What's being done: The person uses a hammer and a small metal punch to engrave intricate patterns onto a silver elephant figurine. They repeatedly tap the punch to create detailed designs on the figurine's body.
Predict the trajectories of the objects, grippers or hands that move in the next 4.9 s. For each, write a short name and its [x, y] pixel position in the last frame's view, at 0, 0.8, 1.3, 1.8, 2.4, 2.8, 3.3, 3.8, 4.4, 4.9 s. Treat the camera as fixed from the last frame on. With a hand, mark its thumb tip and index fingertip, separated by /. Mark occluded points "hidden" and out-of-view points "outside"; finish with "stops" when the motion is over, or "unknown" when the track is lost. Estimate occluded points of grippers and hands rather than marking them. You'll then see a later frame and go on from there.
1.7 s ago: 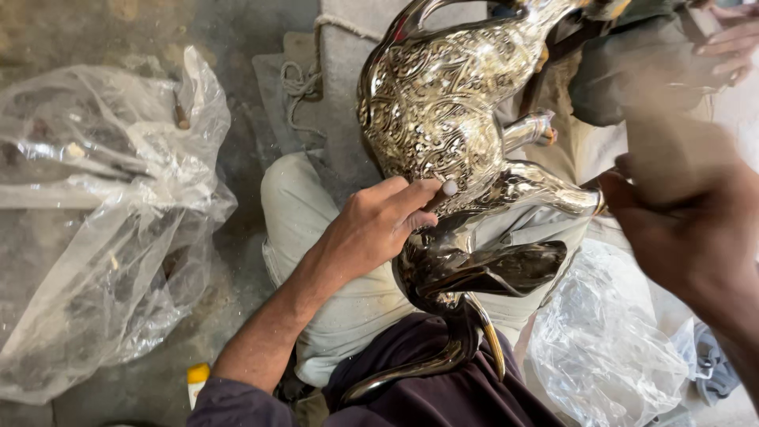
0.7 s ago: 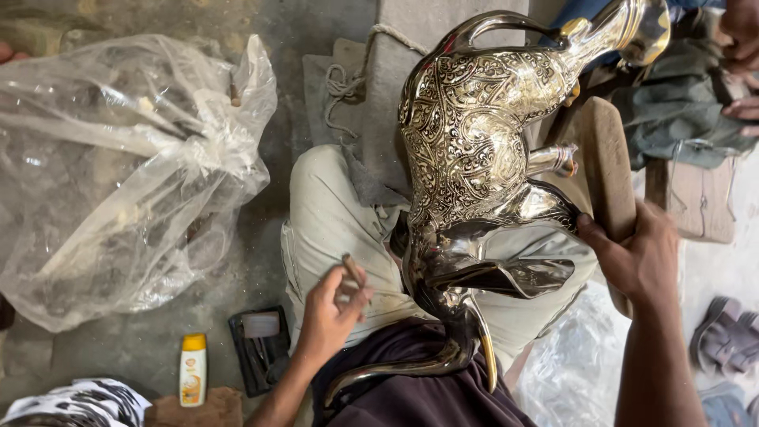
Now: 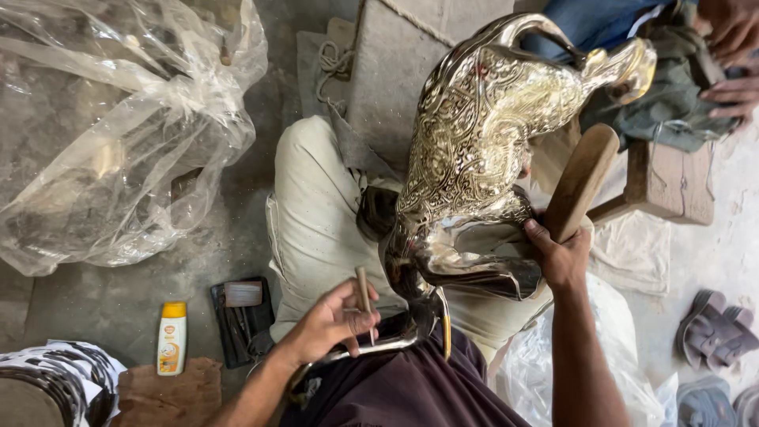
engraved silver elephant figurine: [465, 176] [474, 138] stops
flat wooden mallet: [573, 199] [601, 237] [553, 198] [560, 174] [621, 165] [577, 199] [590, 177] [569, 172] [570, 185] [568, 213]
small metal punch: [365, 302] [412, 181] [444, 188] [441, 183] [454, 194] [451, 189] [446, 179] [447, 179] [445, 183] [444, 190]
left hand: [368, 314]/[375, 296] [427, 199]/[418, 179] [448, 209]/[451, 182] [447, 208]/[447, 176] [443, 215]/[456, 182] [449, 208]/[457, 181] [445, 205]/[452, 175] [449, 203]/[452, 171] [446, 202]/[456, 169] [445, 206]/[451, 176]
right hand: [530, 224]/[534, 218] [559, 257]/[580, 252] [571, 231]/[596, 186] [573, 214]/[594, 165] [594, 220]/[623, 167] [617, 224]/[614, 175] [631, 199]/[626, 146] [602, 201]/[617, 146] [599, 209]/[618, 152] [604, 221]/[598, 179]

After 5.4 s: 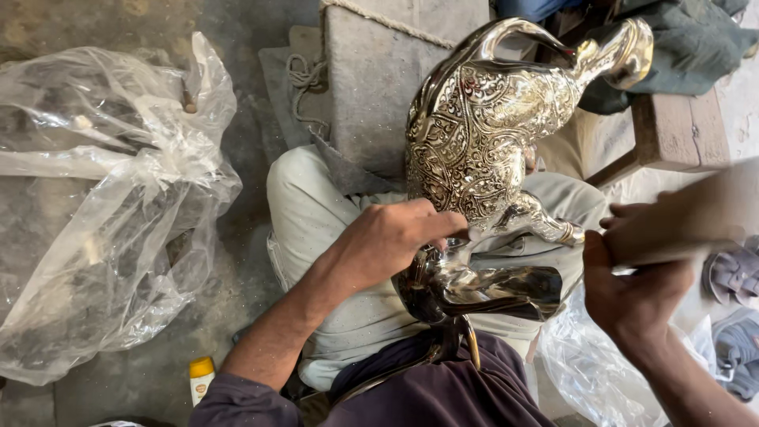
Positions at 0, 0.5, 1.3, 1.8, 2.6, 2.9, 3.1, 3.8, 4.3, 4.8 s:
flat wooden mallet: [676, 223] [622, 202] [560, 175] [530, 188] [641, 169] [575, 210] [590, 186] [449, 214] [470, 220] [465, 209]
small metal punch: [454, 235] [413, 208] [426, 220] [432, 211] [442, 206] [396, 214] [379, 229] hidden hidden hidden
left hand: [432, 228]/[461, 223] [433, 231]/[420, 210] [442, 229]/[430, 214] [444, 233]/[434, 210] [446, 229]/[445, 203] [419, 222]/[411, 203] [404, 239]/[387, 212] [420, 248]/[418, 240] [427, 252]/[424, 240] [427, 251]/[424, 240]
right hand: [598, 235]/[628, 209] [615, 227]/[647, 186] [599, 174]/[577, 134] [571, 190]/[560, 166] [576, 207]/[579, 186] [611, 226]/[601, 182] [608, 236]/[624, 171] [484, 194]/[448, 169] [517, 205]/[492, 172] [486, 191]/[458, 166]

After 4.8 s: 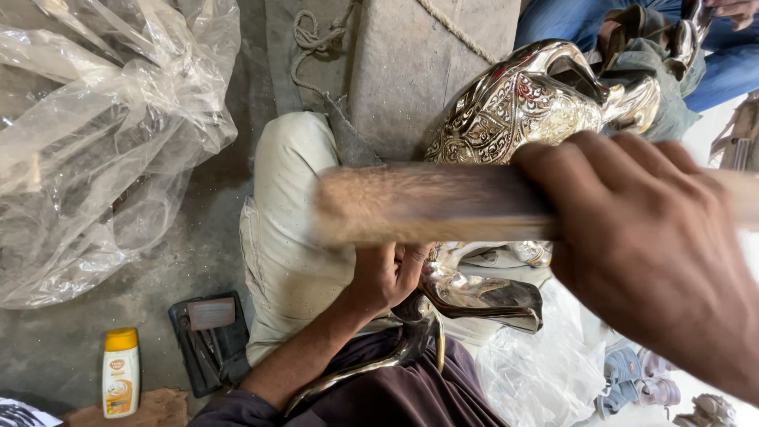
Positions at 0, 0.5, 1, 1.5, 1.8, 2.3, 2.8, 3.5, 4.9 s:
flat wooden mallet: [516, 204] [514, 228] [490, 237] [468, 209] [483, 207] [608, 203] [597, 223] [581, 223] [575, 241]
small metal punch: hidden hidden hidden hidden hidden [452, 219] [464, 229] [467, 233] [477, 219]
left hand: [426, 244]/[424, 233] [427, 244]/[427, 237] [415, 243]/[418, 247] [420, 239]/[412, 231] [419, 241]/[416, 230] [453, 243]/[462, 209] [462, 250]/[469, 219] [465, 254]/[478, 225] [471, 235]/[490, 208]
right hand: [543, 190]/[521, 160] [559, 219]/[547, 182] [556, 235]/[523, 187] [500, 186]/[477, 147] [538, 192]/[513, 161] [627, 238]/[642, 174] [603, 256]/[614, 218] [588, 253]/[598, 223] [587, 261]/[601, 227]

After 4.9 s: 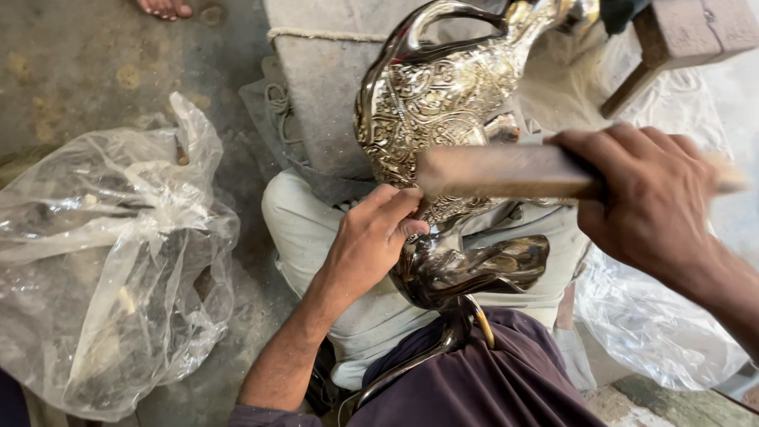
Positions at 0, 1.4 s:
flat wooden mallet: [557, 172] [534, 166]
small metal punch: [421, 208] [407, 217]
left hand: [425, 224]/[426, 193] [416, 227]/[412, 202]
right hand: [584, 187]/[579, 145] [570, 177]/[550, 133]

